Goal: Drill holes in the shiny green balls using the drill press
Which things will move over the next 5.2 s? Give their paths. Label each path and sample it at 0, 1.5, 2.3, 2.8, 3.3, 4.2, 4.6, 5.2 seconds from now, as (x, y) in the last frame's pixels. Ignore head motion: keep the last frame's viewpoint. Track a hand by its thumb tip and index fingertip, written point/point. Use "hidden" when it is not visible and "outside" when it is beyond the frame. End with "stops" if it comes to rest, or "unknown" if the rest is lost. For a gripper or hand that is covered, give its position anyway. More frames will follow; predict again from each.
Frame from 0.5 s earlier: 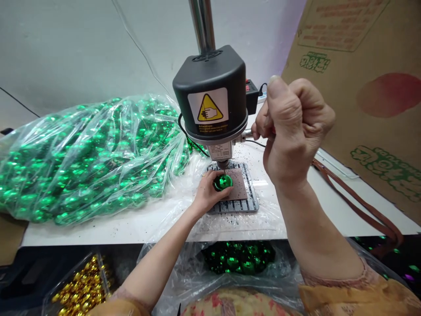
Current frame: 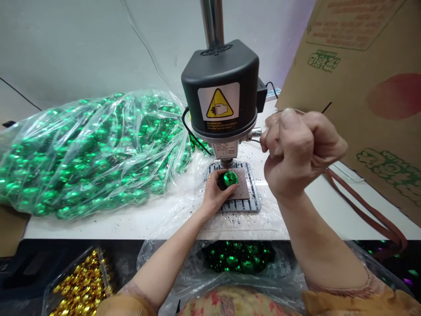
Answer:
shiny green ball: (228, 180) (227, 193) hidden hidden hidden hidden hidden hidden
shiny green ball: hidden hidden hidden hidden (191, 147) (224, 177) (225, 179) (229, 180)
left hand: (236, 184)/(227, 172) (238, 196)/(225, 187) unknown
right hand: (284, 112)/(289, 157) (280, 95)/(292, 143) (283, 102)/(287, 142) (283, 104)/(289, 146) (286, 108)/(291, 149) (288, 108)/(290, 148) (286, 109)/(290, 148) (282, 121)/(288, 160)

